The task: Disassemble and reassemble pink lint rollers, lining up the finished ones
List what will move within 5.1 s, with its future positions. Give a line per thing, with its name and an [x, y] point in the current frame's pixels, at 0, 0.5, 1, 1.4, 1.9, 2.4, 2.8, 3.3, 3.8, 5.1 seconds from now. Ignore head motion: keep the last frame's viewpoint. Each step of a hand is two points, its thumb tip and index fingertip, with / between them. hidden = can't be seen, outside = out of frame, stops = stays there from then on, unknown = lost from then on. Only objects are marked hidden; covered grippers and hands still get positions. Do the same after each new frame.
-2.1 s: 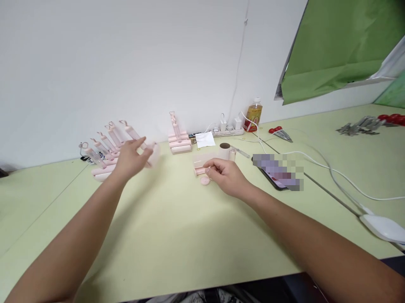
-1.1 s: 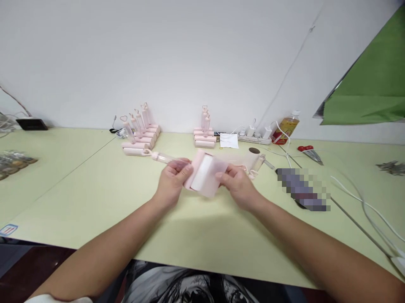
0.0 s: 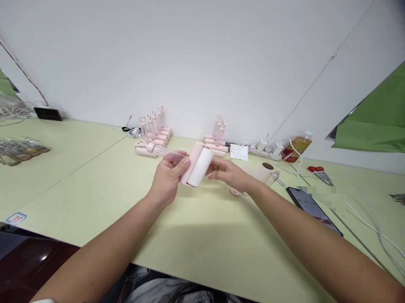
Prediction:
pink lint roller head frame: [192, 162] [247, 189] [234, 226] [232, 226] [225, 218] [222, 221] stops
white lint paper roll: [201, 167] [258, 190] [234, 211] [232, 212] [226, 202] [229, 197] [233, 196] [233, 196] [233, 194] [226, 190]
clear pink handle tube: [168, 154] [228, 192] [228, 254] [235, 259] [225, 249] [223, 252] stops
pink heart-loop handle cap: [146, 146] [203, 195] [213, 290] [228, 302] [216, 285] stops
round pink end cap: hidden hidden hidden hidden hidden hidden [211, 192] [210, 191] [202, 187] [206, 193]
left hand: [191, 159]/[185, 154] [197, 176]/[211, 172] [222, 208]/[215, 202] [221, 208]/[210, 203] [214, 197]/[205, 196] [211, 196]/[209, 187] [213, 197]/[215, 187] [213, 197]/[210, 189] [205, 191]/[202, 190] [215, 187]/[211, 191]
right hand: [209, 175]/[199, 166] [247, 186]/[238, 185] [230, 218]/[217, 209] [227, 219]/[217, 207] [220, 205]/[214, 198] [226, 202]/[223, 191] [233, 195]/[229, 189] [233, 195]/[229, 189] [231, 193]/[228, 187] [239, 197]/[224, 183]

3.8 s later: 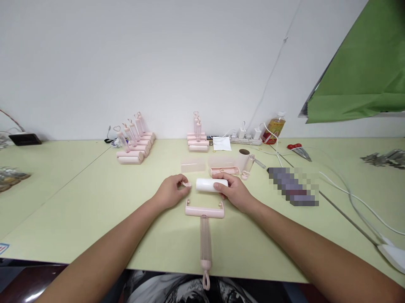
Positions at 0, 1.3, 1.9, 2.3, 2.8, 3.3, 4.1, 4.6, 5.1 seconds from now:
pink lint roller head frame: [204, 211] [204, 211] [204, 211] [204, 211] [204, 211] [204, 211] [204, 211] [205, 223] [197, 196]
white lint paper roll: [212, 185] [202, 182] [196, 176] [169, 160] [174, 159] stops
clear pink handle tube: [205, 239] [205, 239] [205, 239] [205, 239] [205, 239] [205, 239] [205, 239] [200, 255] [208, 197]
round pink end cap: hidden [219, 190] [215, 190] [214, 190] [209, 195] hidden hidden [202, 177] [202, 177]
left hand: [190, 187]/[188, 187] [195, 182]/[193, 186] [189, 175]/[187, 179] [164, 160]/[161, 164] [177, 157]/[176, 156] [185, 167]/[187, 159] [190, 166]/[194, 162] [215, 230]/[200, 222] [207, 185]/[194, 190]
right hand: [213, 184]/[212, 179] [219, 187]/[206, 176] [217, 189]/[210, 179] [213, 194]/[210, 193] [212, 195]/[207, 199] [181, 216]/[184, 198] [183, 194]/[180, 179] [215, 187]/[210, 183] [213, 210]/[210, 207]

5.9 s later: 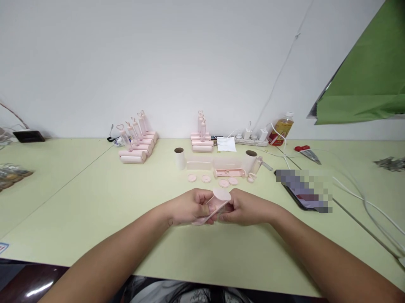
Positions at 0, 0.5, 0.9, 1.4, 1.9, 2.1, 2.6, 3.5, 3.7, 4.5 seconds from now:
pink lint roller head frame: [215, 206] [211, 205] [174, 187] [201, 170] stops
clear pink handle tube: [221, 206] [225, 209] [227, 203] [194, 203] [184, 198] [185, 195] [199, 193] [202, 194] [203, 193] [202, 188]
left hand: [222, 208]/[216, 214] [213, 214]/[209, 218] [180, 193]/[187, 194] [196, 166]/[193, 168] [197, 171]/[193, 173] [198, 171]/[193, 173] [206, 174]/[196, 184] [215, 202]/[211, 182] [214, 202]/[211, 184] [205, 194]/[204, 177]

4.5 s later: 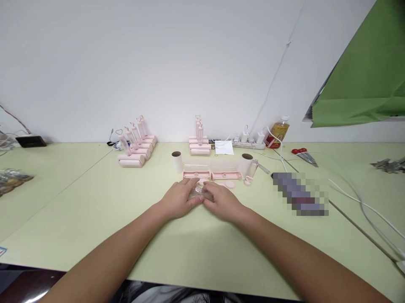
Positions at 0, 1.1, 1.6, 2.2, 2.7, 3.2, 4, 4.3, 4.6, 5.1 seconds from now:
clear pink handle tube: [199, 191] [199, 189] [201, 201] [183, 181] [194, 199] [184, 184] [181, 170] stops
pink heart-loop handle cap: hidden [220, 196] [208, 202] [212, 205] [206, 201] [213, 193] [204, 202] [204, 202] [203, 201] [169, 180]
left hand: [203, 197]/[202, 181] [196, 192]/[193, 184] [207, 207]/[201, 204] [187, 184]/[186, 179] [198, 199]/[199, 189] [188, 181]/[185, 174] [183, 176]/[180, 173] [183, 176]/[177, 180] [206, 211]/[201, 209] [172, 184]/[169, 186]
right hand: [204, 198]/[205, 197] [213, 185]/[217, 196] [203, 196]/[215, 214] [201, 205]/[212, 213] [206, 197]/[212, 207] [207, 194]/[214, 198] [204, 202]/[210, 204] [204, 203]/[210, 205] [202, 203]/[207, 207] [202, 208]/[201, 209]

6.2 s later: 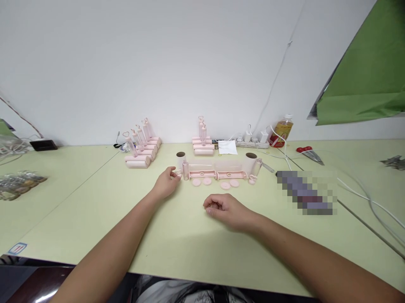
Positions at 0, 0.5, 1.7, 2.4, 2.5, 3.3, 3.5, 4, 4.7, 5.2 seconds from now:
white lint paper roll: [181, 162] [181, 162] [181, 162] [166, 152] [163, 150] [198, 201] [199, 192] [205, 195] [203, 200] [201, 199]
round pink end cap: [207, 181] [207, 181] [207, 181] [207, 181] [207, 181] [210, 198] [214, 200] [220, 183] [211, 194] [208, 189]
right hand: [206, 210]/[206, 212] [207, 210]/[207, 212] [206, 211]/[204, 210] [206, 213]/[202, 211] [206, 212]/[202, 209] [209, 203]/[206, 194] [213, 203]/[214, 204] [218, 188]/[225, 191] [210, 199]/[210, 191] [206, 210]/[205, 181]

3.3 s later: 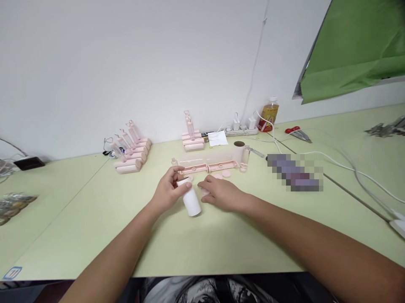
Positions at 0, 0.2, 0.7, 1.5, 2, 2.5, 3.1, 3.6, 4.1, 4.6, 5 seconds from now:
white lint paper roll: [190, 198] [190, 189] [197, 191] [195, 196] [193, 195] [180, 189] [180, 191] [186, 181] [192, 177] [205, 184] [200, 189]
round pink end cap: [189, 178] hidden hidden hidden hidden hidden hidden hidden [211, 178] [220, 176] [217, 184]
round pink end cap: [204, 192] [208, 194] [211, 177] [203, 188] [200, 184] [181, 171] [177, 173] [174, 175] [178, 179] [193, 192] hidden
left hand: [190, 183]/[185, 170] [193, 186]/[183, 165] [201, 199]/[198, 191] [202, 205]/[204, 194] [202, 203]/[203, 192] [186, 183]/[186, 171] [183, 174]/[179, 175] [177, 167]/[171, 174] [179, 169]/[184, 171] [197, 182]/[201, 182] [202, 195]/[205, 187]
right hand: [204, 198]/[200, 189] [208, 196]/[209, 198] [210, 182]/[217, 184] [201, 194]/[202, 186] [199, 205]/[195, 177] [191, 201]/[187, 181] [199, 191]/[196, 187] [203, 188]/[204, 191] [215, 172]/[210, 174] [222, 169]/[212, 164] [205, 190]/[198, 167]

